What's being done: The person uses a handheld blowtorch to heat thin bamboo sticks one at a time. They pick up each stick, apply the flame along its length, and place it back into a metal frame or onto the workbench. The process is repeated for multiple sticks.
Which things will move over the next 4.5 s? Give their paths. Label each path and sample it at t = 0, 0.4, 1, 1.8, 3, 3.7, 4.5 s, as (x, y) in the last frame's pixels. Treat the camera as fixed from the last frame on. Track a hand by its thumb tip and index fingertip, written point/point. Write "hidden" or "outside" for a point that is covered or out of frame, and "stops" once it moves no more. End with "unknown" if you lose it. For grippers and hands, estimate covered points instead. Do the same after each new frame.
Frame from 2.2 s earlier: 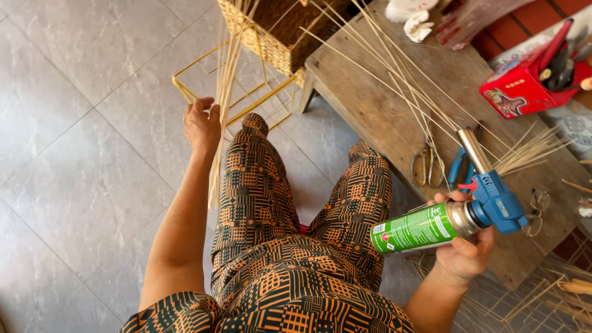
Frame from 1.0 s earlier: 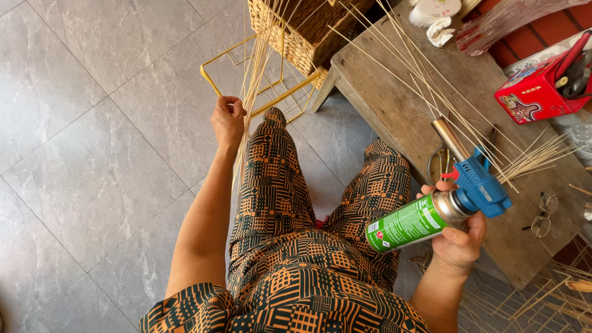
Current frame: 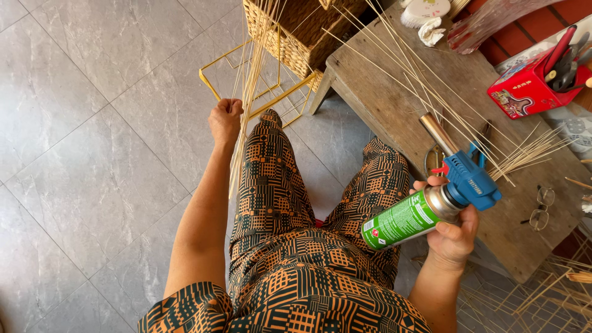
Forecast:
blue blowtorch on green gas canister: (435, 203) (437, 201) (427, 194) (424, 187) (467, 171) (515, 139) (452, 171)
single thin bamboo stick: hidden hidden (261, 79) (369, 80) (398, 90) (401, 92) (386, 92)
left hand: (239, 98)/(238, 102) (235, 95)/(240, 95) (251, 116)/(261, 106) (300, 152)/(312, 150) (299, 166)/(310, 165) (297, 169)/(307, 167) (302, 160)/(314, 159)
right hand: (440, 224)/(445, 176) (444, 224)/(447, 175) (433, 218)/(438, 165) (427, 212)/(429, 162) (467, 193)/(483, 139) (516, 159)/(533, 113) (460, 193)/(467, 142)

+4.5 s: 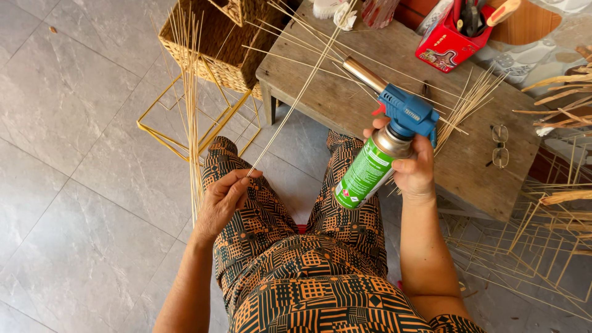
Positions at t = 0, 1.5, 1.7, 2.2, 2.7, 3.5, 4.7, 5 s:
blue blowtorch on green gas canister: (384, 145) (342, 164) (338, 162) (341, 158) (349, 158) (364, 162) (400, 121) (363, 155)
single thin bamboo stick: (303, 91) (145, 133) (154, 119) (151, 156) (214, 171) (251, 126) (304, 116) (300, 102)
left hand: (247, 179)/(260, 174) (289, 143)/(294, 133) (296, 149)/(301, 141) (299, 168)/(299, 157) (253, 165)/(254, 153) (231, 155)/(238, 152) (245, 172)/(253, 169) (241, 166)/(250, 162)
right hand: (396, 164)/(388, 114) (352, 182)/(337, 135) (345, 178)/(332, 134) (346, 176)/(339, 130) (354, 174)/(347, 127) (369, 180)/(361, 132) (404, 138)/(406, 94) (370, 171)/(360, 127)

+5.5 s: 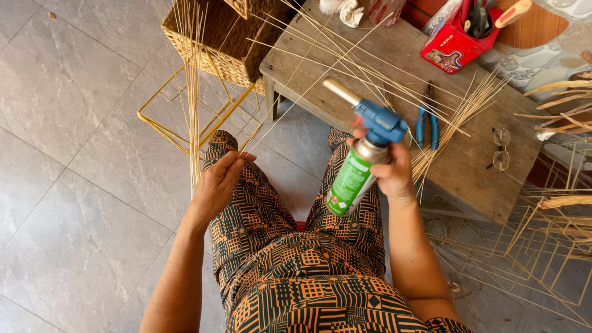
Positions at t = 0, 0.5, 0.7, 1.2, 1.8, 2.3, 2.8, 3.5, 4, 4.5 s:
blue blowtorch on green gas canister: (368, 152) (412, 127) (400, 138) (427, 166) (469, 189) (459, 182) (417, 175) (370, 182) (348, 159) (346, 163)
single thin bamboo stick: (301, 98) (309, 100) (308, 101) (215, 48) (349, 45) hidden hidden hidden hidden hidden
left hand: (242, 160)/(252, 159) (245, 164)/(254, 163) (245, 164)/(254, 163) (238, 96)/(249, 89) (365, 48)/(372, 41) (317, 95)/(318, 85) (197, 144)/(187, 143) (192, 144)/(187, 146) (187, 141)/(184, 144) (188, 134)/(185, 137)
right hand: (374, 168)/(367, 125) (415, 144)/(419, 101) (406, 154)/(407, 109) (435, 184)/(433, 141) (476, 211)/(476, 170) (469, 201)/(473, 160) (425, 195)/(425, 150) (378, 204)/(374, 156) (354, 174)/(349, 130) (356, 173)/(346, 132)

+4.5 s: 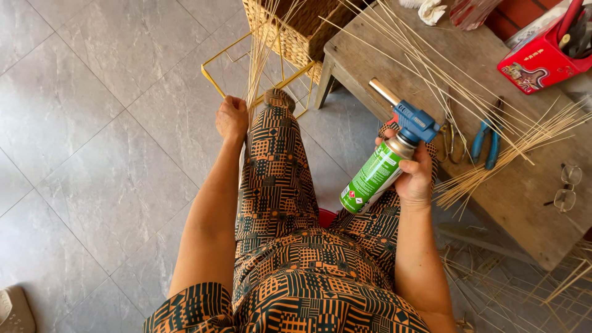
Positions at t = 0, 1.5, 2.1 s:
blue blowtorch on green gas canister: (394, 151) (408, 153) (408, 152)
left hand: (242, 94)/(238, 97) (241, 77)/(240, 79) (253, 83)/(249, 87)
right hand: (403, 162)/(401, 121) (415, 166)/(413, 131) (414, 167)/(415, 131)

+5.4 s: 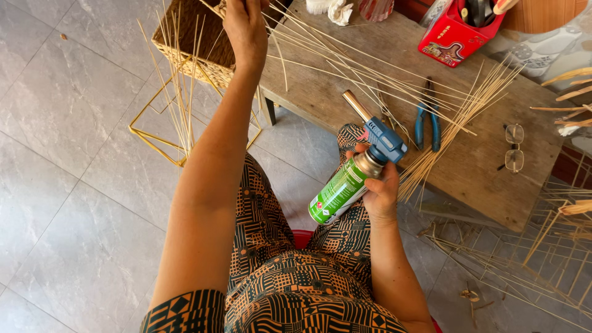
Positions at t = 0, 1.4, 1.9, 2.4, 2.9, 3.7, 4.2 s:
blue blowtorch on green gas canister: (363, 166) (365, 168) (348, 188) (321, 202) (339, 182) (376, 142) (392, 127)
small bunch of thin bamboo sticks: (250, 14) (219, 34) (230, 132) (256, 123) (266, 129) (288, 124) (294, 125)
left hand: outside (208, 62)/(223, 66) (211, 202)/(220, 193) (225, 193)/(232, 183) (230, 192)/(236, 182) (235, 195)/(242, 184) (238, 197)/(244, 184)
right hand: (367, 180)/(368, 143) (371, 184)/(372, 143) (354, 204)/(350, 160) (326, 221)/(316, 180) (344, 202)/(338, 157) (381, 162)/(383, 110) (397, 146)/(403, 101)

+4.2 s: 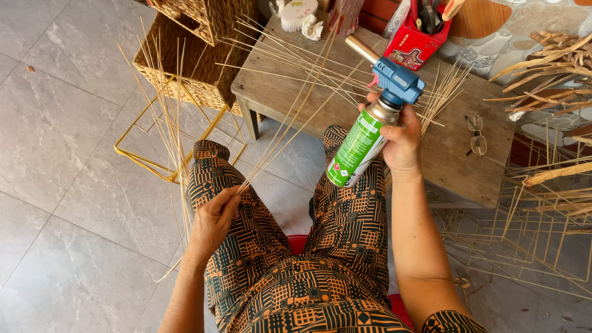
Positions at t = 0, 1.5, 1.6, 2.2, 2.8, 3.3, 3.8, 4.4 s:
blue blowtorch on green gas canister: (377, 114) (364, 153) (355, 165) (349, 171) (339, 181) (343, 174) (348, 169) (355, 168)
small bunch of thin bamboo sticks: (287, 125) (271, 113) (271, 109) (279, 110) (283, 107) (288, 107) (282, 101) (268, 117)
left hand: (239, 198)/(243, 185) (235, 186)/(242, 176) (237, 179)/(244, 170) (253, 161)/(259, 154) (259, 154)/(263, 146) (263, 150)/(265, 145) (261, 151)/(266, 146) (261, 159)/(265, 153)
right hand: (384, 129)/(383, 91) (373, 168)/(366, 124) (362, 183)/(351, 139) (358, 186)/(346, 145) (348, 196)/(334, 157) (351, 192)/(339, 151) (356, 186)/(346, 143) (364, 184)/(356, 145)

